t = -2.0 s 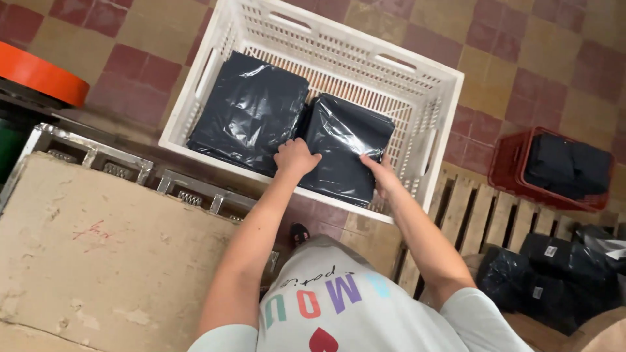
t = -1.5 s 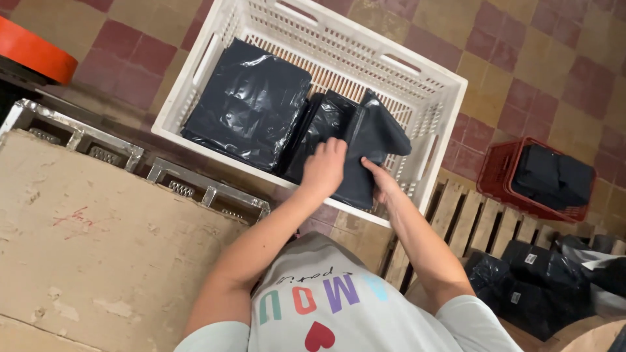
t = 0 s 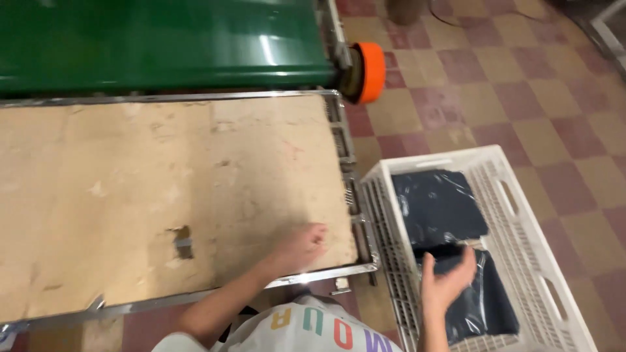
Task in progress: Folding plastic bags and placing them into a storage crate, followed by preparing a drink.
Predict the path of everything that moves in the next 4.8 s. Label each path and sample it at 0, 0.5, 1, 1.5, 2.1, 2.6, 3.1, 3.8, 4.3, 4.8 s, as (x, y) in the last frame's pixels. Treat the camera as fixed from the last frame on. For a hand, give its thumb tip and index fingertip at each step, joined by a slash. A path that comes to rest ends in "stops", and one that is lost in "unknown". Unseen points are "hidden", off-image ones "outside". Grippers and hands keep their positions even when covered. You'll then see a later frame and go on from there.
left hand: (320, 248)/(327, 232) (135, 267)/(135, 255) (26, 270)/(26, 258) (59, 234)/(58, 232) (61, 236)/(58, 235) (58, 235)/(57, 234) (58, 234)/(57, 233) (60, 235)/(58, 234) (62, 233)/(60, 232) (91, 199)/(89, 196)
right hand: (428, 257)/(467, 250) (217, 223)/(232, 196) (182, 231)/(196, 203) (180, 230)/(196, 202) (180, 229)/(196, 202) (180, 229)/(196, 202) (181, 228)/(196, 202) (181, 228)/(196, 202) (182, 228)/(197, 202) (200, 199)/(221, 184)

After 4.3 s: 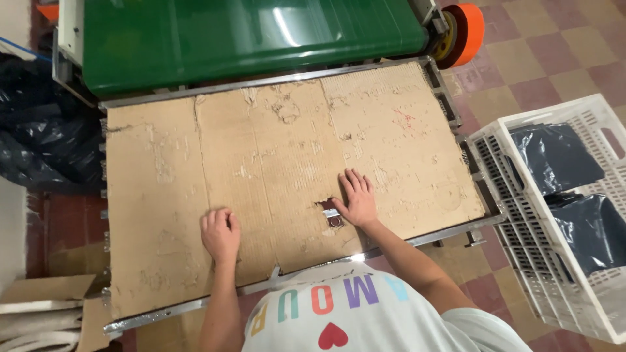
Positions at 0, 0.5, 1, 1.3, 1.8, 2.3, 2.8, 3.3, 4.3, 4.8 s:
black plastic bag bundle: hidden hidden hidden outside (343, 23) (381, 116) (432, 191) (362, 144) (369, 133) (367, 142)
black plastic bag bundle: hidden hidden hidden outside (195, 44) (206, 141) stops
left hand: (230, 215)/(228, 214) (240, 182)/(236, 180) (222, 119)/(224, 124) (207, 99)/(218, 103) (199, 108)/(199, 116) (262, 266)/(248, 254) (350, 260)/(355, 244) (317, 172)/(308, 179) (318, 201)/(307, 198) (383, 163)/(374, 146)
right hand: (331, 200)/(339, 175) (344, 171)/(358, 156) (350, 102)/(348, 106) (352, 82)/(347, 89) (368, 73)/(365, 83) (459, 187)/(461, 185) (540, 205)/(557, 205) (419, 131)/(426, 130) (438, 179)/(446, 179) (396, 101)/(410, 91)

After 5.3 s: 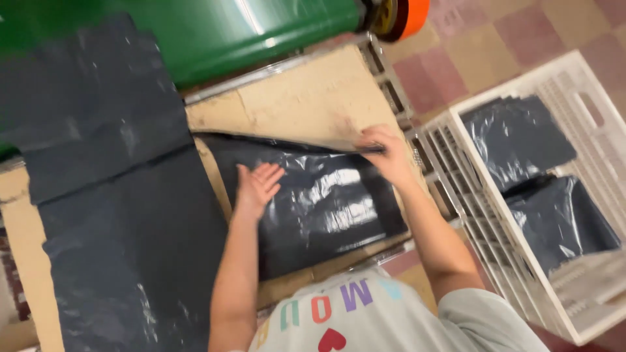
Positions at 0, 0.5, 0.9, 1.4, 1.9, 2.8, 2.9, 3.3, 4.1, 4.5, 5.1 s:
black plastic bag bundle: (318, 203) (310, 214) (313, 214) (310, 210) (339, 226) (352, 201) stops
black plastic bag bundle: (110, 186) (110, 186) (110, 186) (110, 186) (110, 186) (136, 233) (135, 236) (151, 244) (168, 243) (162, 259) (166, 245)
left hand: (241, 164)/(269, 162) (239, 196)/(238, 190) (295, 203)/(284, 183) (287, 278)/(271, 246) (324, 216)/(320, 229) (216, 244)/(198, 242) (187, 271)/(154, 271) (185, 332)/(146, 312) (80, 343)/(81, 348) (74, 350)/outside (96, 343)/(85, 347)
right hand: (356, 149)/(358, 141) (385, 217)/(381, 214) (317, 203)/(315, 185) (348, 200)/(360, 175) (345, 279)/(339, 272) (355, 230)/(357, 232) (308, 243)/(309, 238) (218, 252)/(239, 233) (220, 256)/(238, 240) (220, 284)/(240, 266) (225, 266)/(245, 249)

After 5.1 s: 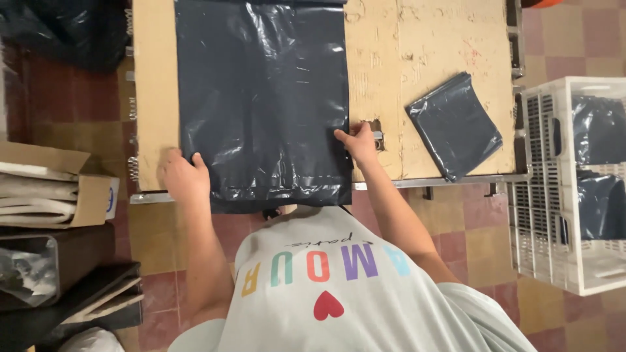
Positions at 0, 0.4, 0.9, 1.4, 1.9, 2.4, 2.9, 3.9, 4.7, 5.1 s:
black plastic bag bundle: (264, 103) (268, 97) (273, 99) (360, 200) (294, 37) (295, 16) (298, 14) (332, 88) (322, 117) (345, 132)
left hand: (194, 156)/(182, 156) (202, 167)/(197, 159) (214, 155)/(198, 128) (182, 317)/(194, 305) outside/(184, 4) (205, 22)/(185, 10) (298, 61)/(290, 40) (221, 143)/(205, 121) (247, 182)/(235, 175) (291, 206)/(281, 204)
right hand: (336, 134)/(352, 128) (330, 129)/(339, 110) (362, 72)/(363, 52) (492, 231)/(468, 218) (358, 22)/(365, 21) (329, 24)/(352, 6) (330, 1)/outside (372, 133)/(360, 116) (360, 163)/(357, 151) (298, 200)/(292, 175)

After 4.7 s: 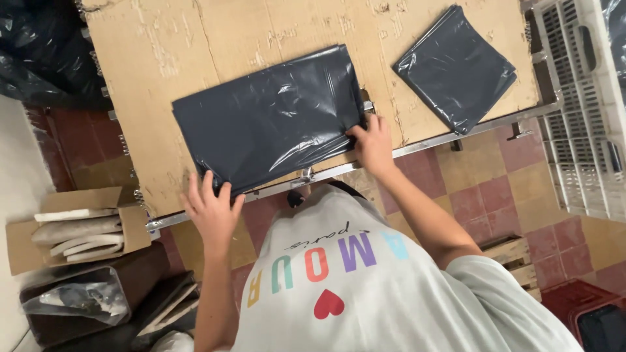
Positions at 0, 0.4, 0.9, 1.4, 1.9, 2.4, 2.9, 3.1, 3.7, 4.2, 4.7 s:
black plastic bag bundle: (269, 119) (288, 125) (311, 114) (320, 113) (439, 70) (445, 78) (519, 70) (570, 74) outside (619, 131) (624, 131)
left hand: (240, 190)/(227, 186) (290, 204)/(281, 204) (267, 115)/(263, 120) (289, 105)/(276, 103) (426, 50)/(400, 48) (432, 42)/(414, 37) (549, 46)/(551, 26) outside outside (609, 164)/(609, 153) (616, 164)/(618, 152)
right hand: (355, 142)/(348, 130) (297, 195)/(284, 173) (348, 142)/(343, 146) (356, 128)/(347, 137) (500, 85)/(501, 79) (499, 87)/(507, 91) (551, 68)/(562, 44) outside outside outside outside

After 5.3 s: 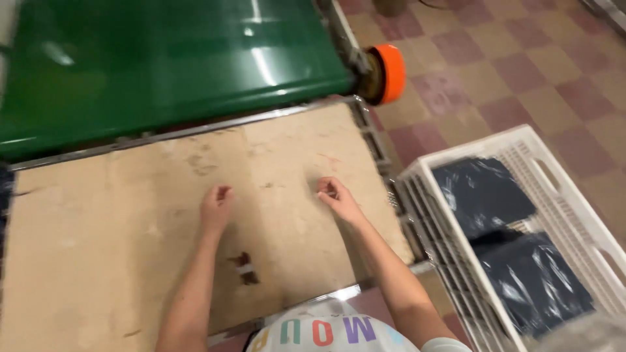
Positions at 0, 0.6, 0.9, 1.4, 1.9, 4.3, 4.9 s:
black plastic bag bundle: hidden (94, 50) (94, 50) (77, 174) (118, 254) outside (138, 211)
black plastic bag bundle: hidden (121, 20) (121, 20) (263, 136) (318, 170) stops
left hand: (231, 192)/(229, 189) (131, 151)/(142, 153) (116, 143)/(135, 144) (72, 242)/(85, 237) outside outside (71, 223)/(69, 224)
right hand: (319, 193)/(319, 182) (278, 132)/(277, 135) (287, 107)/(281, 117) (290, 216)/(278, 222) (213, 298)/(228, 269) outside (195, 151)/(203, 151)

